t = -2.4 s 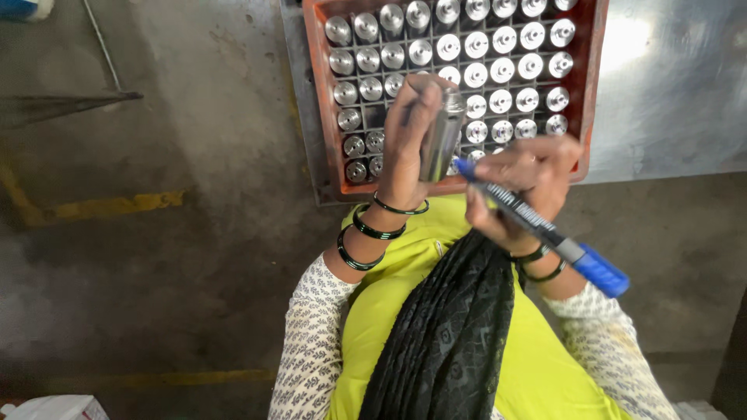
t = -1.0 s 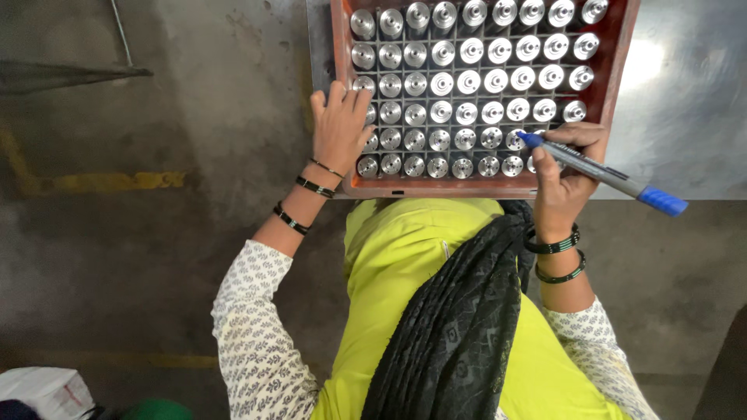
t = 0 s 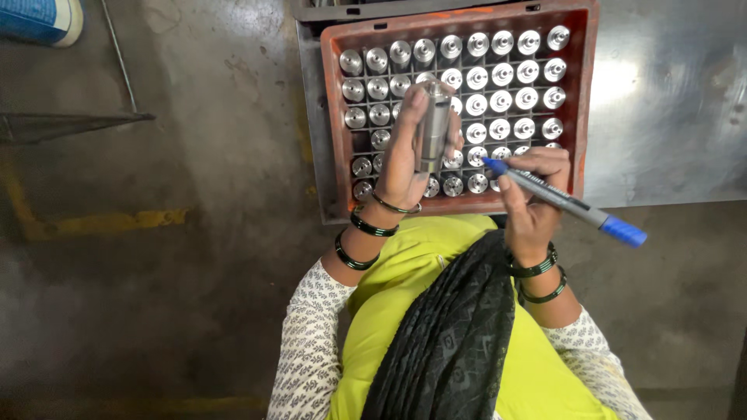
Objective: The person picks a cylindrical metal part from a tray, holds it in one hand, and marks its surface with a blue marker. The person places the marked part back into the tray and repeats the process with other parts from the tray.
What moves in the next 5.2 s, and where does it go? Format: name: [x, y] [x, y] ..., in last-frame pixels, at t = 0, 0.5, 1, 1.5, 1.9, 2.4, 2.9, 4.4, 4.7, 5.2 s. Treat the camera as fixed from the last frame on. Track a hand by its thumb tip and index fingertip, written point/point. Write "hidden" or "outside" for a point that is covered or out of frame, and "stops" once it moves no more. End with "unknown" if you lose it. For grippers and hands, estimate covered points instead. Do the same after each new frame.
blue permanent marker: [565, 202] [505, 231] [525, 226] [567, 210] [539, 183] [382, 168] [411, 144] [513, 242] [498, 257] [597, 222]
cylindrical metal part: [433, 128] [434, 148] [440, 153] [399, 142] [365, 138] [360, 143] stops
cylindrical metal part: [362, 167] [362, 167] [362, 167] [362, 167] [362, 167] [367, 163] [379, 157] [412, 170] [415, 164] [421, 145]
left hand: [414, 101]/[447, 102] [429, 124]/[450, 114] [430, 112]/[447, 111] [405, 135]/[393, 116] [363, 148]/[373, 129] [326, 191]/[323, 181] [273, 172]/[279, 132] [394, 123]/[419, 124] [391, 115]/[424, 125] [408, 109]/[431, 101]
right hand: [498, 173]/[515, 166] [455, 187]/[468, 177] [462, 186]/[480, 172] [499, 173]/[516, 170] [478, 163]/[497, 149] [376, 164]/[361, 155] [378, 169]/[392, 136] [448, 202]/[455, 185] [438, 204]/[448, 194] [534, 184]/[561, 174]

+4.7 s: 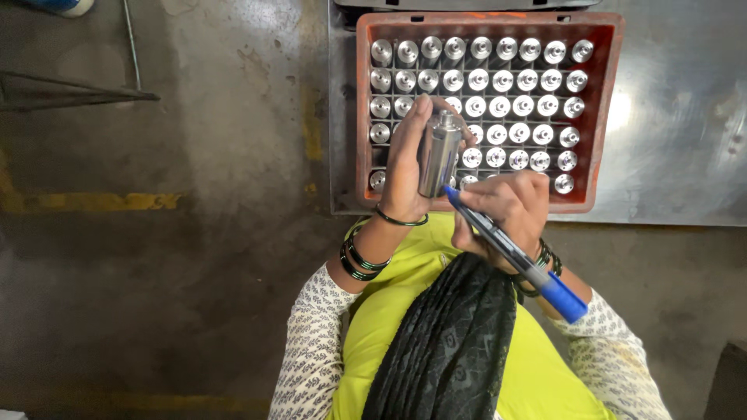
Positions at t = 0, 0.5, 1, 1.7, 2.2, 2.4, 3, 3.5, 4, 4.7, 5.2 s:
blue permanent marker: [515, 253] [613, 226] [559, 197] [480, 193] [424, 210] [419, 165] [419, 162] [430, 150] [556, 209] [560, 233] [534, 240]
cylindrical metal part: [440, 154] [445, 136] [414, 140] [384, 157] stops
cylindrical metal part: [401, 155] [401, 155] [401, 155] [401, 155] [403, 155] [403, 156] [405, 156] [415, 148] [428, 139] [440, 149] [434, 158]
left hand: [418, 105]/[449, 119] [436, 100]/[457, 97] [435, 153]/[417, 122] [393, 175]/[402, 155] [357, 124]/[356, 112] [344, 126]/[345, 117] [364, 128]/[366, 118] [359, 131]/[363, 118] [404, 103]/[447, 110] [437, 119]/[441, 111] [418, 116]/[435, 116]
right hand: [457, 197]/[469, 187] [553, 185]/[579, 178] [508, 165]/[530, 154] [431, 173]/[445, 162] [381, 215]/[397, 196] [393, 162]/[404, 136] [407, 151]/[399, 123] [398, 159]/[413, 126] [534, 186]/[557, 153] [484, 195]/[501, 183] [466, 185]/[482, 178]

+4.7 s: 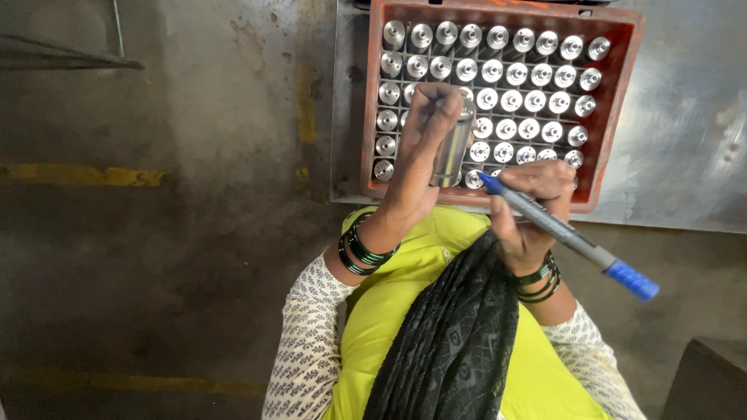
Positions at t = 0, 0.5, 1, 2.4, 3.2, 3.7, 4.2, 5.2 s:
blue permanent marker: [567, 234] [542, 240] [536, 227] [487, 202] [519, 249] [535, 246] [558, 206] [496, 195]
cylindrical metal part: [453, 142] [444, 151] [448, 151] hidden hidden hidden hidden [405, 146]
cylindrical metal part: hidden hidden hidden [430, 134] [448, 151] [453, 155] [438, 146] hidden
cylindrical metal part: [456, 150] [456, 150] [456, 150] [456, 150] hidden hidden hidden [436, 141]
left hand: [452, 111]/[454, 102] [432, 106]/[448, 107] [423, 102]/[452, 111] [409, 98]/[445, 100] [442, 113]/[462, 116] [437, 107]/[462, 117] [452, 158]/[442, 132] [420, 93]/[453, 110]
right hand: [492, 191]/[510, 180] [475, 180]/[492, 174] [475, 179]/[495, 167] [441, 181]/[474, 164] [462, 193]/[475, 181] [471, 193]/[484, 182] [525, 170]/[548, 157] [443, 179]/[487, 158]

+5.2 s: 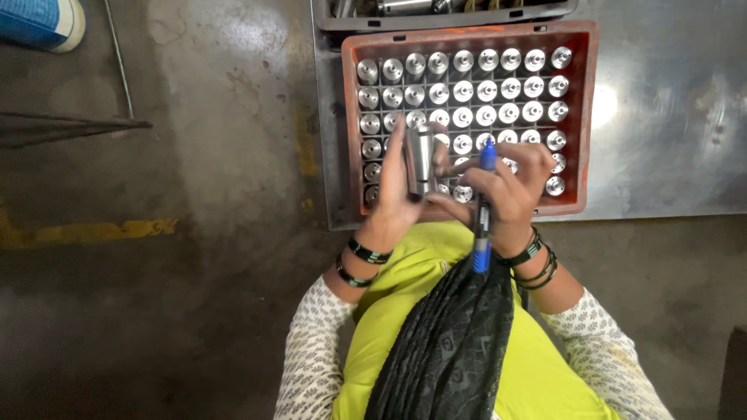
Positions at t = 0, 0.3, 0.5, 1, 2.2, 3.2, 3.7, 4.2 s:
blue permanent marker: [484, 205] [514, 217] [547, 233] [538, 231] [483, 181] [527, 225] [537, 240] [558, 236]
cylindrical metal part: [421, 161] [435, 145] [442, 157] [449, 162] [432, 170] hidden hidden hidden
cylindrical metal part: [463, 166] [463, 166] [463, 166] [463, 166] [463, 166] [457, 149] [454, 159] [468, 165]
left hand: [401, 118]/[435, 130] [416, 112]/[444, 112] [435, 124]/[449, 118] [432, 118]/[454, 125] [438, 189]/[445, 166] [447, 110]/[474, 113] [444, 118]/[469, 120] [452, 116]/[479, 128]
right hand: [432, 196]/[470, 172] [474, 184]/[510, 158] [482, 190]/[499, 174] [473, 189]/[485, 180] [456, 169]/[476, 150] [486, 188]/[520, 168] [481, 197]/[493, 187] [498, 186]/[513, 178]

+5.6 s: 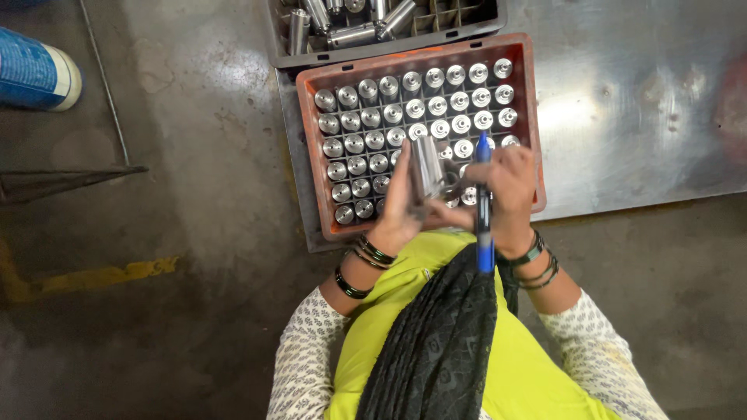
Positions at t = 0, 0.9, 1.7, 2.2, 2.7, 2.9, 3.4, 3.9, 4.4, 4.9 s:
blue permanent marker: [484, 202] [520, 232] [517, 234] [594, 189] [472, 183] [473, 179] [513, 224] [540, 218] [568, 261] [530, 287]
cylindrical metal part: [426, 169] [424, 174] [446, 172] [455, 179] [460, 171] stops
cylindrical metal part: [467, 171] [467, 171] [467, 171] [467, 171] [464, 174] [464, 174] [440, 178] [437, 182] [435, 197] [441, 211]
left hand: [407, 139]/[441, 144] [402, 138]/[433, 144] [413, 142]/[439, 150] [449, 199]/[446, 176] [450, 206]/[442, 170] [452, 197]/[435, 179] [431, 141]/[461, 154] [427, 140]/[454, 141] [423, 158]/[465, 164] [437, 189]/[445, 187]
right hand: [435, 196]/[473, 173] [461, 198]/[471, 184] [463, 201]/[474, 192] [569, 162]/[577, 152] [463, 168]/[458, 145] [445, 183]/[456, 151] [470, 205]/[493, 192] [480, 200]/[492, 184] [486, 232]/[505, 219] [465, 245]/[475, 234]

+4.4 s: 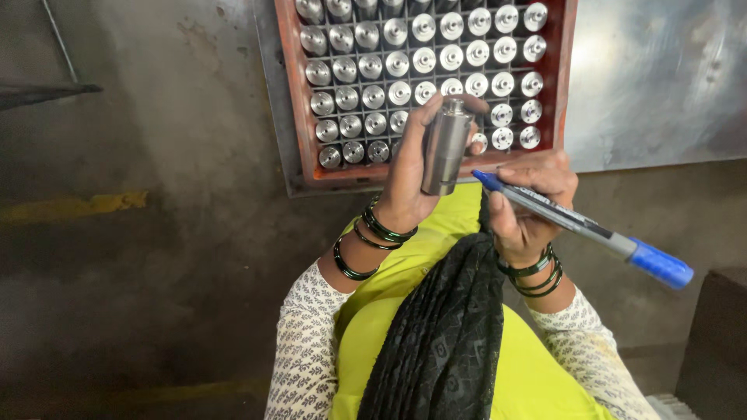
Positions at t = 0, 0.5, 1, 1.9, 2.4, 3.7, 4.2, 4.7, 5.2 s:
blue permanent marker: [581, 228] [534, 252] [528, 259] [527, 154] [529, 125] [534, 245] [517, 258] [591, 164] [519, 116]
cylindrical metal part: [446, 147] [452, 167] [466, 165] [472, 130] [503, 116] stops
cylindrical metal part: [501, 114] [501, 114] [501, 114] [501, 114] [512, 112] [459, 172] [461, 166] [478, 136] [486, 115]
left hand: [430, 96]/[478, 107] [443, 135]/[452, 133] [429, 120]/[452, 129] [451, 145]/[462, 118] [478, 128]/[463, 98] [446, 129]/[467, 134] [448, 120]/[465, 131] [468, 140]/[492, 116] [463, 126]/[457, 110]
right hand: [493, 189]/[517, 176] [468, 202]/[482, 191] [468, 209]/[483, 200] [500, 125]/[523, 112] [482, 108]/[525, 85] [476, 200]/[494, 191] [473, 206]/[493, 199] [571, 123]/[584, 117] [504, 107]/[517, 84]

